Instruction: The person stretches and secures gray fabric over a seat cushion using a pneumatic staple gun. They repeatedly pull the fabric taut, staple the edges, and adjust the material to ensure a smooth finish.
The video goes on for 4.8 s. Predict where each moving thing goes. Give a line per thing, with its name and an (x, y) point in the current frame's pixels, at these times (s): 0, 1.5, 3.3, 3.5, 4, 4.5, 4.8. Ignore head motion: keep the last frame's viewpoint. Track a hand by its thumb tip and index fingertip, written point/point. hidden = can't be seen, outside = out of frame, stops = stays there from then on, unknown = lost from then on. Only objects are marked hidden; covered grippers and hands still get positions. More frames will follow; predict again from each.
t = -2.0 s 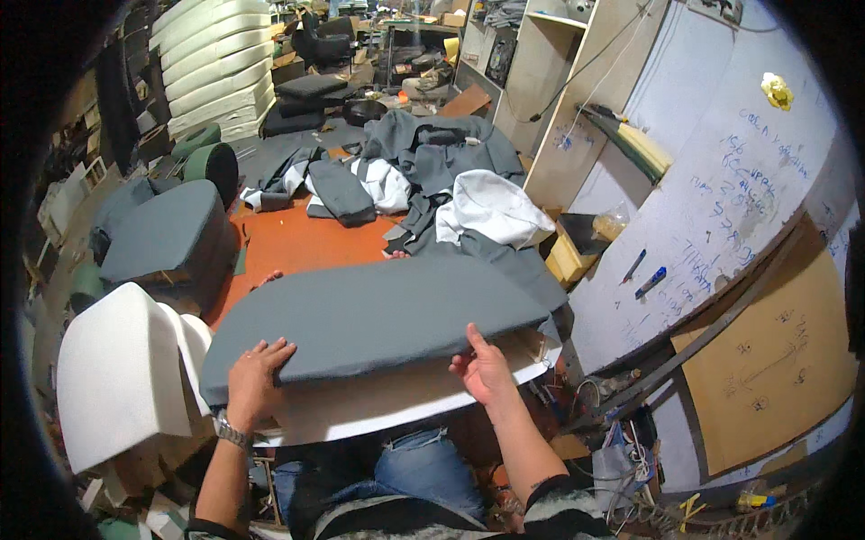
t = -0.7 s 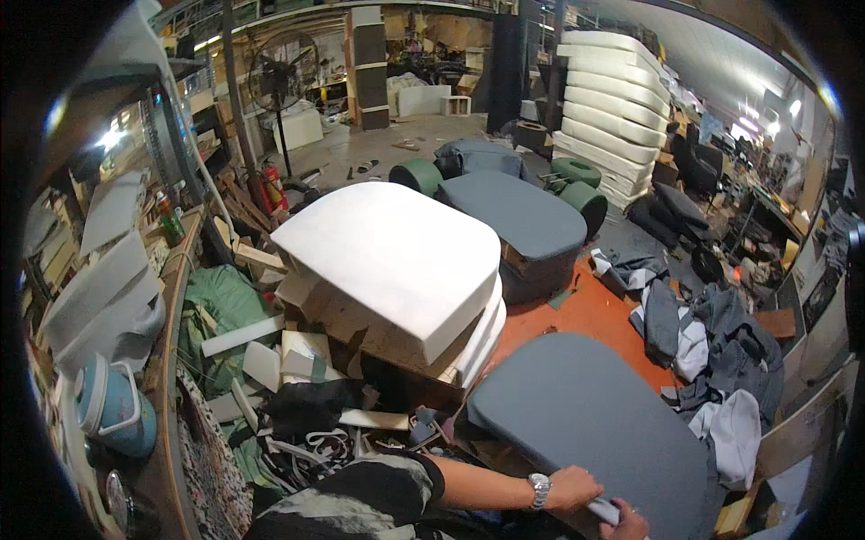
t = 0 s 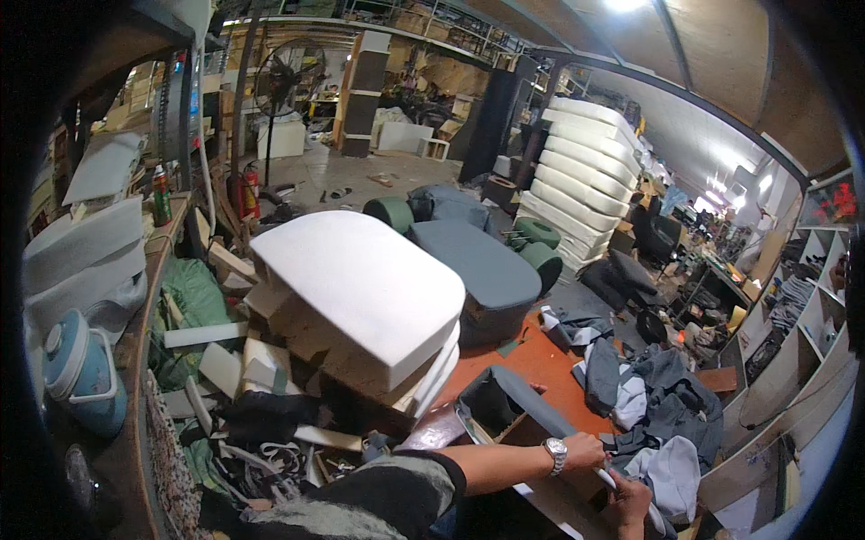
gray fabric-covered seat cushion: (554, 452) (569, 479) (571, 485) (572, 480) (575, 478) (582, 489) (583, 497)
left hand: (589, 466)/(591, 466) (585, 522)/(603, 502) (573, 508)/(588, 498) (575, 509)/(598, 498) (574, 500)/(599, 491) (566, 494)/(587, 489) (585, 515)/(592, 508)
right hand: (608, 493)/(609, 475) (555, 528)/(548, 536) outside outside outside outside outside

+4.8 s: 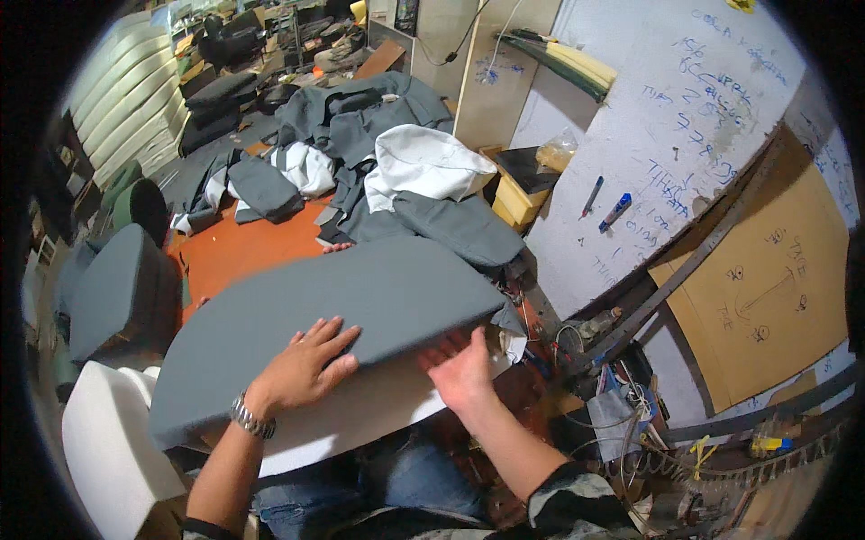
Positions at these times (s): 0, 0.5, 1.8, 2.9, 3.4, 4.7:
gray fabric-covered seat cushion: (331, 337) (331, 337) (307, 339) (313, 341) (309, 347) (300, 345)
yellow pneumatic staple gun: (498, 444) (493, 434) (503, 442) (476, 408) (473, 395) (433, 421)
left hand: (350, 360)/(354, 331) (403, 289)/(408, 276) (457, 331)/(462, 301) (448, 330)/(449, 305) (449, 331)/(454, 295) (400, 361)/(406, 321)
right hand: (478, 324)/(448, 322) (466, 303)/(444, 292) (498, 460)/(510, 451) (498, 381)/(472, 411) (487, 374)/(468, 401) (449, 400)/(429, 428)

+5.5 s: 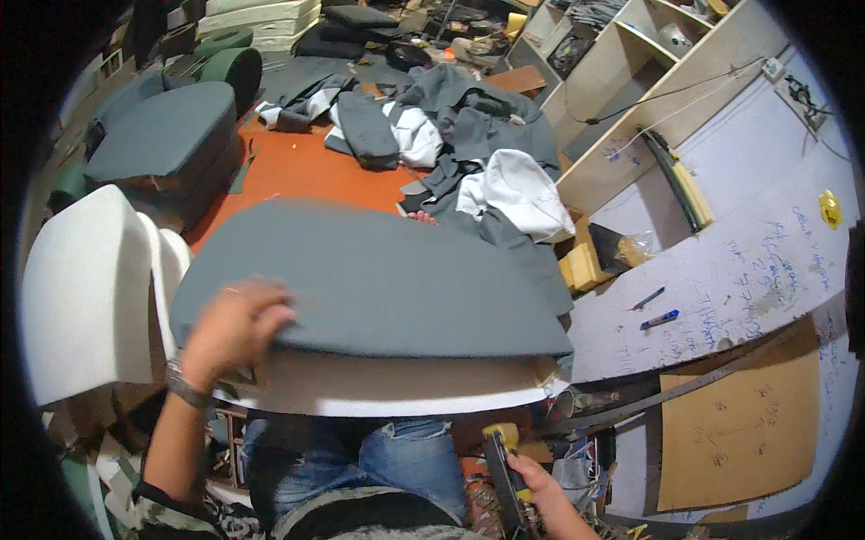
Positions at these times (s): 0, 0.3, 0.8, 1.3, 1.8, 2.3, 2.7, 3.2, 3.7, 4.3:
gray fabric-covered seat cushion: (376, 294) (350, 297) (354, 279) (358, 288) (373, 291) (375, 290) (375, 286) (388, 271) (381, 288) (371, 288)
yellow pneumatic staple gun: (507, 472) (483, 464) (472, 465) hidden hidden hidden hidden hidden hidden hidden
left hand: (284, 316)/(281, 301) (174, 316)/(191, 300) (251, 342)/(217, 294) (273, 372)/(280, 345) (281, 361)/(281, 352) (303, 383)/(288, 367) (298, 382)/(296, 379) (292, 314)/(287, 313) (306, 378)/(304, 376) (336, 360)/(328, 319)
right hand: (506, 451)/(489, 465) (471, 466)/(479, 464) (533, 297)/(530, 306) (372, 378)/(375, 348) (348, 348)/(339, 334) (330, 379)/(323, 347) (342, 381)/(324, 363) (348, 303)/(332, 298) (342, 379)/(335, 372) (352, 388)/(354, 390)

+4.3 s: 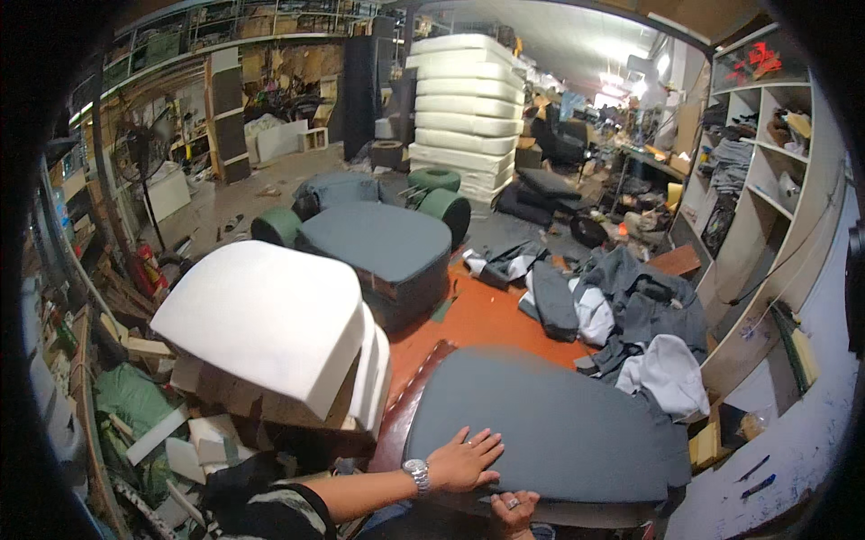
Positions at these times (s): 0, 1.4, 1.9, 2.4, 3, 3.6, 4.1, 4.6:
gray fabric-covered seat cushion: (541, 432) (555, 431) (564, 434) (564, 433) (560, 445) (551, 450) (549, 446) (550, 437)
yellow pneumatic staple gun: hidden outside (547, 523) (504, 510) (573, 533) outside outside (541, 535)
left hand: (492, 475)/(498, 444) (499, 454)/(514, 428) (495, 453)/(514, 420) (494, 450)/(512, 420) (457, 454)/(479, 417) (544, 456)/(554, 451) (522, 492)/(556, 491) (529, 459)/(556, 441)
right hand: (492, 500)/(494, 501) outside (540, 527)/(505, 523) (506, 503)/(473, 517) (576, 528)/outside (575, 536)/outside outside (547, 535)/outside

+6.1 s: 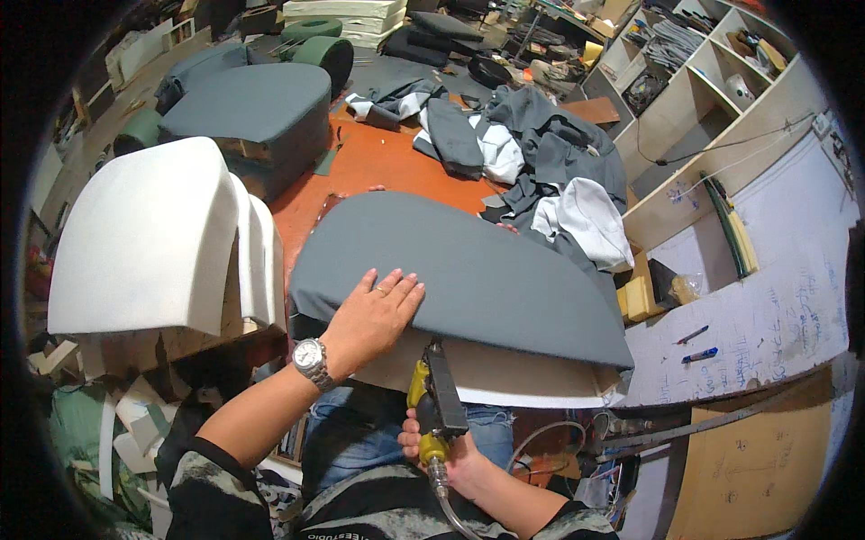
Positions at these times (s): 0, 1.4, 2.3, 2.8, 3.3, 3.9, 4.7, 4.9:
gray fabric-covered seat cushion: (457, 290) (444, 293) (424, 305) (419, 308) (403, 305) (426, 307) (437, 297) (435, 297)
yellow pneumatic staple gun: (435, 398) (481, 404) stops
left hand: (398, 317)/(419, 284) (315, 314)/(325, 266) (335, 361)/(297, 307) (338, 355)/(299, 324) (310, 335)/(295, 321) (338, 381)/(326, 364) (386, 352)/(384, 336) (378, 328)/(374, 313)
right hand: (441, 393)/(414, 413) (356, 342)/(341, 317) (345, 341)/(352, 325) (357, 361)/(383, 327) (301, 366)/(303, 342) (322, 344)/(327, 345) (330, 351)/(319, 335) (334, 343)/(323, 329)

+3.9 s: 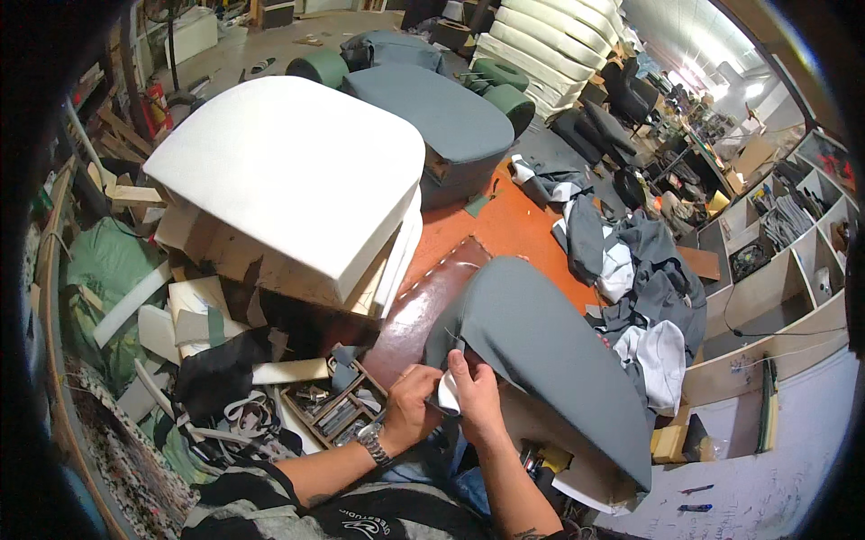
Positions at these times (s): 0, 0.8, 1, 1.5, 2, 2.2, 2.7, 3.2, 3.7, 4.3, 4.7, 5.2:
yellow pneumatic staple gun: (543, 466) (543, 466) (543, 466) (543, 466) (543, 466) (543, 466) (543, 466) (543, 466) (538, 473) (531, 452) (467, 427) (455, 399)
left hand: (439, 394)/(441, 376) (476, 390)/(480, 376) (479, 367)/(480, 353) (483, 354)/(479, 345) (471, 375)/(471, 370) (434, 439)/(430, 435) (450, 354)/(459, 297) (443, 339)/(448, 294) (455, 336)/(456, 301) (459, 341)/(457, 304) (456, 344)/(457, 309) (472, 351)/(455, 309)
right hand: (448, 358)/(444, 361) (450, 367)/(448, 350) (455, 363)/(453, 346) (462, 349)/(438, 353) (480, 375)/(479, 391) (477, 382)/(484, 403) (471, 378)/(478, 399) (545, 423)/(545, 430) (537, 476)/(552, 470) (542, 444)/(509, 462) (477, 412)/(456, 418) (467, 385)/(453, 393)

